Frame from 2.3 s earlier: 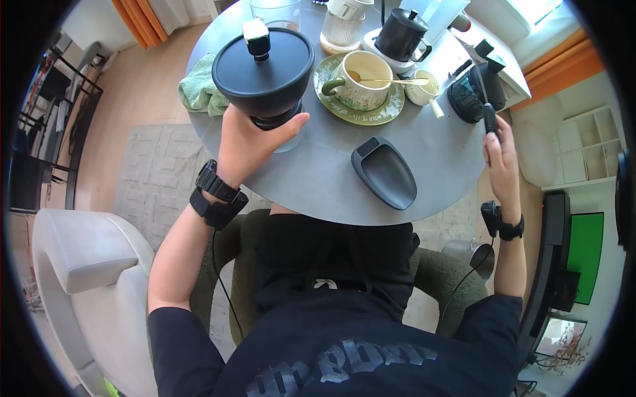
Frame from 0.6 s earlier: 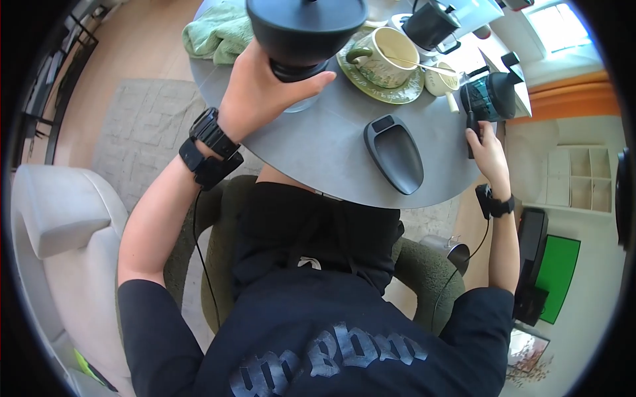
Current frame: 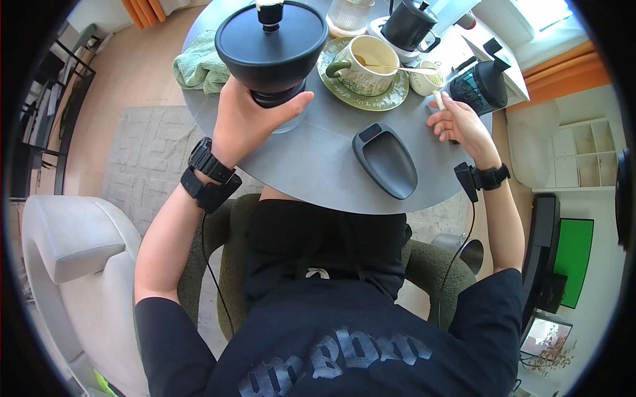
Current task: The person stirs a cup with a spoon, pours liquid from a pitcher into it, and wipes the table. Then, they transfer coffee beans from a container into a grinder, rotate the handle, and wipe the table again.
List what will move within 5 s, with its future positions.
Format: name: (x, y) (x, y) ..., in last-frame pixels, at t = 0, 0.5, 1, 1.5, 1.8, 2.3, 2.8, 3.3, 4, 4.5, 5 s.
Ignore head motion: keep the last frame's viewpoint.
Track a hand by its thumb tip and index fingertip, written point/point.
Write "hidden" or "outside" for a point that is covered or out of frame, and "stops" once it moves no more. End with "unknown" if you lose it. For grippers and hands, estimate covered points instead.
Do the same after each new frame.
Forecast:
black manual coffee grinder: (273, 65) (276, 66) (277, 66) (275, 66) (272, 66) (271, 64) outside outside outside stops
small cream pitcher with handle: (427, 78) (453, 37) (434, 23) (432, 91) stops
green cloth: (201, 65) (201, 65) (201, 65) (201, 65) (201, 65) (201, 65) (201, 65) (201, 65) (201, 65) (253, 60) (277, 59)
left hand: (306, 101)/(287, 75) (305, 101)/(285, 74) (305, 102)/(283, 69) (306, 102)/(285, 72) (308, 101)/(287, 74) (305, 102)/(285, 73) outside outside (237, 11)/(207, 13) (281, 57)/(295, 39) (300, 42)/(312, 35)
right hand: (442, 94)/(431, 107) (466, 68)/(452, 72) (456, 49)/(450, 60) (447, 104)/(437, 117) (443, 105)/(434, 120) (465, 135)/(455, 134) (430, 145)/(422, 155) stops

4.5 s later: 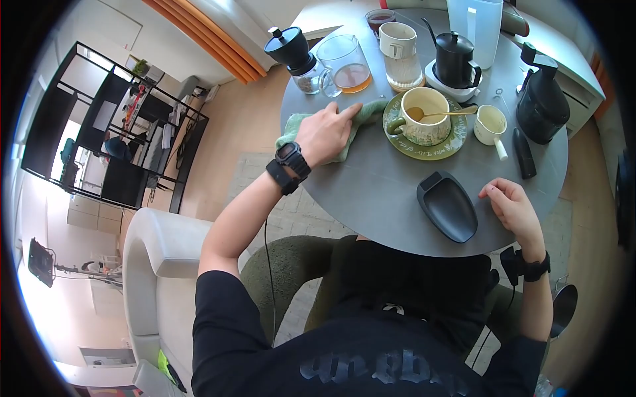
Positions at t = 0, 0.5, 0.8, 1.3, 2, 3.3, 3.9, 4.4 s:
green cloth: (323, 132) (347, 125) (351, 148) (356, 134) (348, 151) (330, 172) (333, 178) (328, 167)
left hand: (350, 123)/(359, 105) (366, 104)/(378, 94) (369, 126)/(371, 117) (369, 97)/(373, 79) (367, 124)/(379, 110) (353, 166)/(371, 145) (359, 152)/(366, 133) (366, 149)/(363, 125)

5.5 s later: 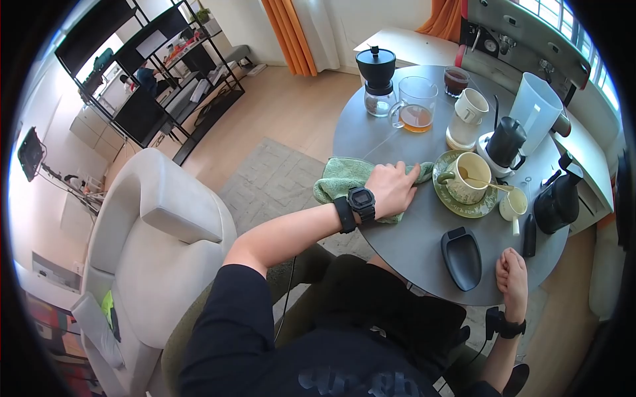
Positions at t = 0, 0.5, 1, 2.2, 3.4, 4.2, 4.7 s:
green cloth: (356, 182) (355, 182) (354, 173) (373, 168) (373, 143) (378, 162) (385, 139)
left hand: (413, 189)/(415, 165) (411, 188)/(412, 170) (405, 176)/(412, 165) (403, 203)/(422, 188) (411, 157)/(421, 144) (402, 208)/(413, 184) (418, 165)/(423, 152)

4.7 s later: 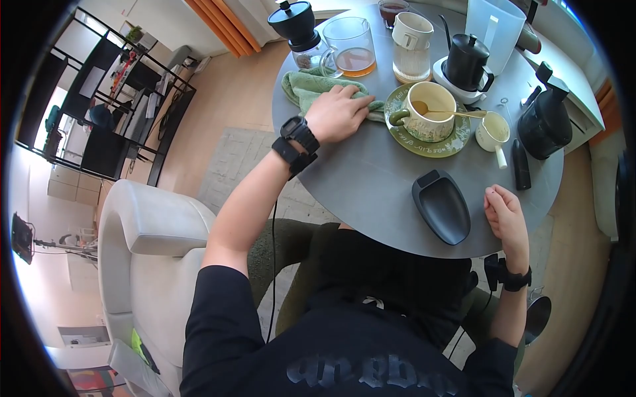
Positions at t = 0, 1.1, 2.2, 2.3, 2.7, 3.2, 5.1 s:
green cloth: (320, 94) (319, 102) (322, 101) (322, 99) (321, 93) (348, 135) (315, 95)
left hand: (365, 112)/(369, 95) (366, 125)/(361, 97) (355, 125)/(355, 102) (354, 120)/(356, 95) (350, 116)/(369, 99) (360, 179)/(378, 159) (351, 110)/(353, 90)

